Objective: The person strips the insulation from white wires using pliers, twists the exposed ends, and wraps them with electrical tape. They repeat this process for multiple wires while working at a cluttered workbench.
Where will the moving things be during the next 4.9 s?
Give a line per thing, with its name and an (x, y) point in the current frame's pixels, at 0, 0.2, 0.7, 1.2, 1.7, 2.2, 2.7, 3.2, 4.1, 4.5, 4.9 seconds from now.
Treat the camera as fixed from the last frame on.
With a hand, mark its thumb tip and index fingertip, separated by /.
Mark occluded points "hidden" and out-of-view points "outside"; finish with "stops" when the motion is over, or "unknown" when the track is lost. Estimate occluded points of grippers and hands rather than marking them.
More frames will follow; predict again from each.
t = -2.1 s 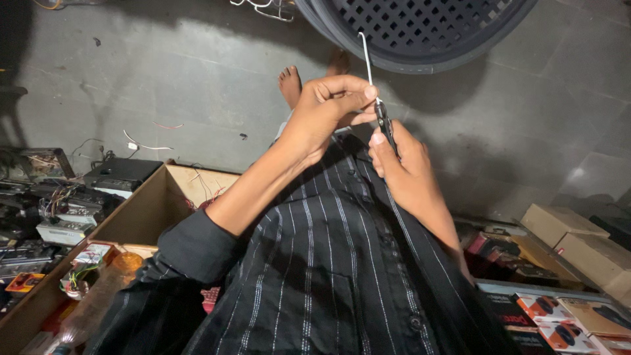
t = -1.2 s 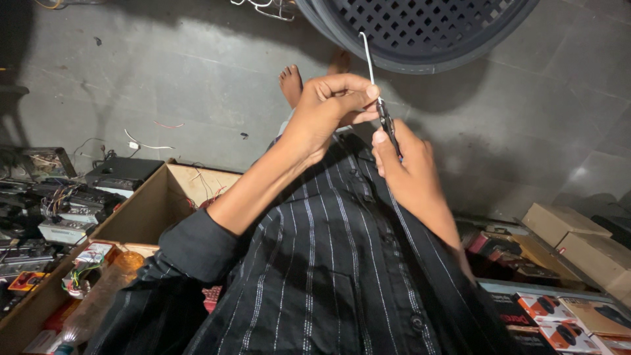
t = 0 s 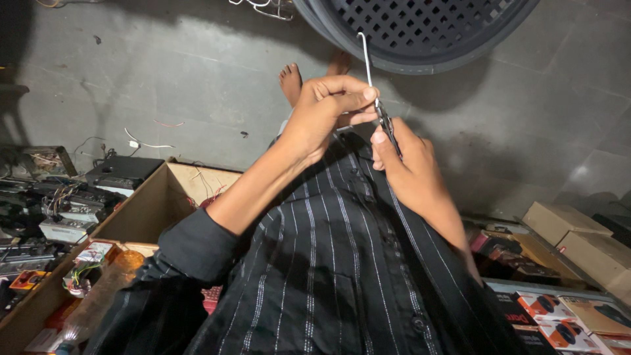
wire stripper pliers with red and blue handles: (386, 126) (386, 125) (385, 124) (385, 121) (416, 123) (418, 103) (440, 64) (432, 47) (422, 64) (418, 80) (424, 75)
short white wire: (368, 67) (367, 65) (365, 66) (364, 65) (366, 63) (371, 69) (393, 72) (389, 73) (391, 62) stops
left hand: (370, 92)/(375, 94) (368, 92)/(373, 95) (367, 92)/(373, 93) (367, 90)/(375, 93) (366, 88)/(375, 92) (369, 94)/(377, 99) (388, 86)/(387, 71) (381, 79)/(378, 69) (387, 75)/(382, 69) (386, 75)/(385, 76) (389, 75)/(388, 78)
right hand: (376, 134)/(377, 143) (377, 134)/(376, 143) (375, 132)/(374, 144) (376, 129)/(373, 139) (392, 125)/(397, 121) (382, 105)/(406, 94) (405, 76)/(421, 63) (396, 74)/(409, 57) (397, 72)/(413, 50) (395, 72)/(410, 60) (398, 74)/(412, 61)

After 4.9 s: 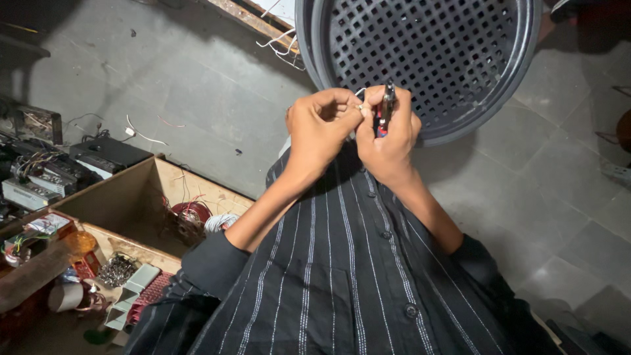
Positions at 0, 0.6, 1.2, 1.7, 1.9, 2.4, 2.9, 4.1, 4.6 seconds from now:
wire stripper pliers with red and blue handles: (385, 110) (399, 113) (401, 106) (401, 101) (401, 100) (396, 99) (396, 99) (410, 91) (410, 73)
short white wire: (360, 96) (366, 96) (365, 99) (367, 107) (367, 108) (366, 108) (367, 109) (374, 94) (368, 85)
left hand: (359, 105)/(358, 108) (363, 110)/(360, 107) (361, 107)/(360, 108) (364, 107)/(364, 110) (362, 108)/(366, 113) (358, 110)/(363, 112) (357, 106)/(363, 111) (362, 93)/(363, 91) (356, 87)/(361, 87)
right hand: (366, 106)/(377, 97) (373, 109)/(385, 102) (372, 111)/(383, 100) (371, 111)/(386, 95) (372, 111)/(383, 93) (376, 111)/(382, 95) (379, 110)/(383, 97) (382, 97)/(393, 88) (383, 82)/(393, 77)

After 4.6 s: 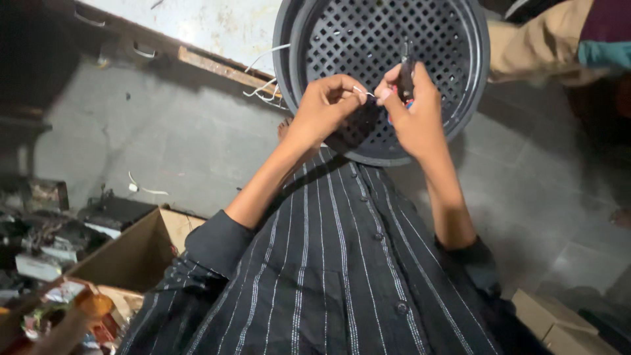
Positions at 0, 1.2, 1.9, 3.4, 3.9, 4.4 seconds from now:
wire stripper pliers with red and blue handles: (407, 76) (362, 132) (364, 128) (378, 146) (377, 148) (380, 142)
short white wire: (370, 94) (356, 105) (361, 106) (366, 126) (367, 125) (370, 119)
left hand: (359, 97)/(363, 97) (359, 112)/(358, 107) (360, 106)/(359, 106) (365, 127)/(362, 128) (363, 127)/(361, 128) (364, 122)/(364, 122)
right hand: (383, 89)/(391, 82) (352, 130)/(349, 146) (354, 128)/(347, 140) (367, 147)/(378, 143) (364, 146)/(375, 152) (367, 142)/(373, 152)

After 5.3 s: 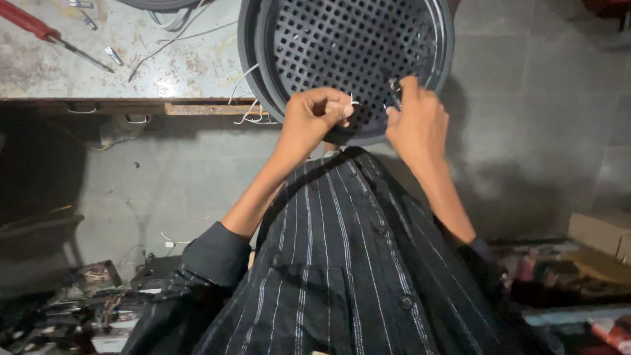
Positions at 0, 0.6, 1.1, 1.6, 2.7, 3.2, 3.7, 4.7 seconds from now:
wire stripper pliers with red and blue handles: (395, 97) (387, 93) (380, 96) (409, 78) (216, 34) (236, 42) stops
short white wire: (352, 103) (348, 93) (353, 94) (320, 88) (317, 125) (335, 117) (352, 110) (348, 106)
left hand: (349, 109)/(350, 104) (347, 98)/(351, 94) (353, 98)/(353, 93) (313, 87)/(319, 87) (312, 112)/(317, 114) (320, 95)/(323, 94) (342, 86)/(349, 90) (342, 96)/(347, 96)
right hand: (392, 113)/(404, 89) (389, 109)/(397, 90) (382, 110)/(387, 87) (402, 89)/(408, 66) (206, 59)/(190, 36) (324, 20)/(316, 22) (360, 93)/(359, 86) (357, 101)/(361, 100)

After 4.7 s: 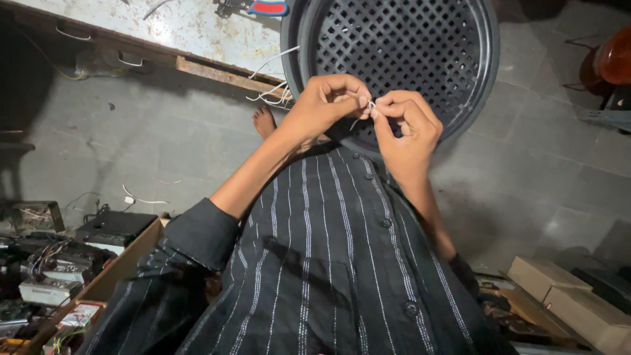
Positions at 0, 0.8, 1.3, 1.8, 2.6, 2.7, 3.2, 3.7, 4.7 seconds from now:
short white wire: (366, 112) (374, 106) (372, 108) (365, 101) (336, 147) (335, 140) (330, 138) (339, 109) hidden
left hand: (362, 100)/(367, 101) (367, 107)/(371, 103) (365, 107)/(370, 100) (360, 98)/(363, 96) (322, 117)/(319, 115) (319, 124)/(319, 118) (313, 126)/(311, 123) (245, 73)/(248, 76) outside
right hand: (377, 109)/(382, 110) (383, 108)/(386, 104) (379, 113)/(380, 109) (375, 101)/(377, 100) (339, 108)/(337, 109) (337, 97)/(336, 97) (328, 93)/(328, 93) (347, 73)/(346, 73) unknown

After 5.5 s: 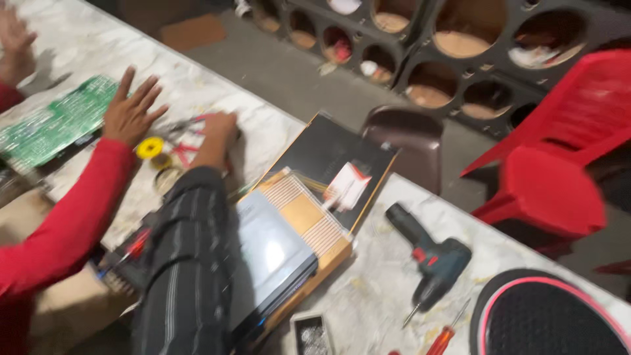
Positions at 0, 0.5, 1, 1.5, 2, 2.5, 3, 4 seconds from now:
left hand: (240, 127)/(240, 121) (395, 268)/(413, 244) outside outside outside outside unknown

